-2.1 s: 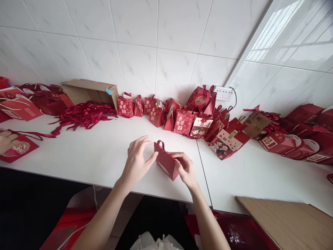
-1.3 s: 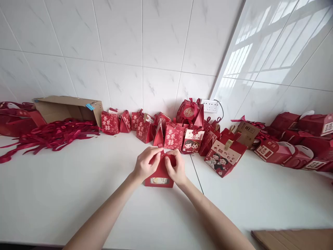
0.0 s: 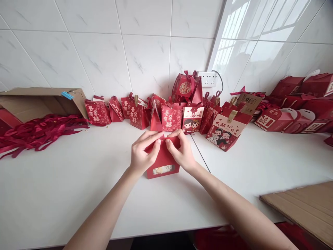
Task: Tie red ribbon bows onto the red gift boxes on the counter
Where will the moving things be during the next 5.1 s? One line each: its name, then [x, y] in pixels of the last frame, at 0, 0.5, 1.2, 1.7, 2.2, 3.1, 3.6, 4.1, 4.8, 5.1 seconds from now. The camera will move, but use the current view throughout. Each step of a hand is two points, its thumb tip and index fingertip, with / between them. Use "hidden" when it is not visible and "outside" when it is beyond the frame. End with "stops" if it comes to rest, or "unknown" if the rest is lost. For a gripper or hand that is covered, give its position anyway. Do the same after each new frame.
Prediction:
left hand: [159, 139]/[166, 132] [159, 139]/[166, 133] [159, 139]/[164, 133] [160, 140]/[152, 123] [159, 139]/[160, 139] [160, 140]/[161, 141] [159, 141]/[164, 139] stops

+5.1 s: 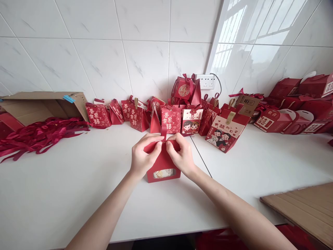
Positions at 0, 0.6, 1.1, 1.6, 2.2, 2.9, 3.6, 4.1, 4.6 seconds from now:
red gift box with window: [163, 163] [163, 163] [163, 164] [171, 142] [182, 140] [168, 134] [172, 141] stops
left hand: [160, 142]/[164, 140] [158, 143]/[163, 139] [159, 142]/[162, 139] [159, 145]/[149, 124] [172, 160]/[160, 135] [147, 132]/[150, 127] [156, 149]/[152, 143] [166, 162]/[159, 134] [165, 163]/[158, 137]
right hand: [168, 142]/[168, 147] [168, 142]/[169, 146] [168, 142]/[169, 147] [190, 127]/[187, 130] [202, 125]/[194, 123] [184, 125]/[183, 138] [185, 126]/[174, 134] [192, 129]/[186, 135] [193, 131]/[185, 135]

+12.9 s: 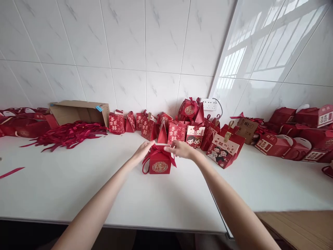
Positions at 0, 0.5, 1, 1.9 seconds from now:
red gift box with bow and gold emblem: [160, 160] [165, 172] [166, 172] [167, 169]
left hand: [155, 141]/[153, 148] [162, 150]/[158, 155] [160, 149]/[153, 155] [160, 149]/[155, 158]
right hand: [165, 147]/[172, 150] [173, 149]/[177, 158] [174, 149]/[180, 161] [174, 161]/[177, 148]

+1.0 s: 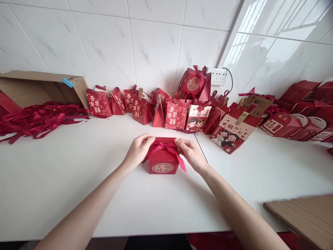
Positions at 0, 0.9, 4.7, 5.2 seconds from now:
red gift box with bow and gold emblem: [163, 157] [165, 154] [159, 151] [159, 151]
right hand: [175, 138]/[181, 151] [175, 154]/[178, 134] unknown

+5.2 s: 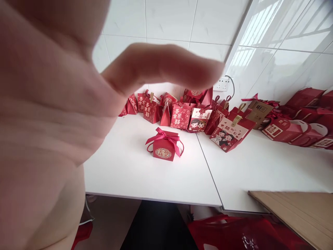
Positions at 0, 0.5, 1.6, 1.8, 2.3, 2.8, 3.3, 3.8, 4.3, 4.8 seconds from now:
red gift box with bow and gold emblem: [164, 147] [164, 147] [169, 155] [169, 153] [169, 151] [170, 148] stops

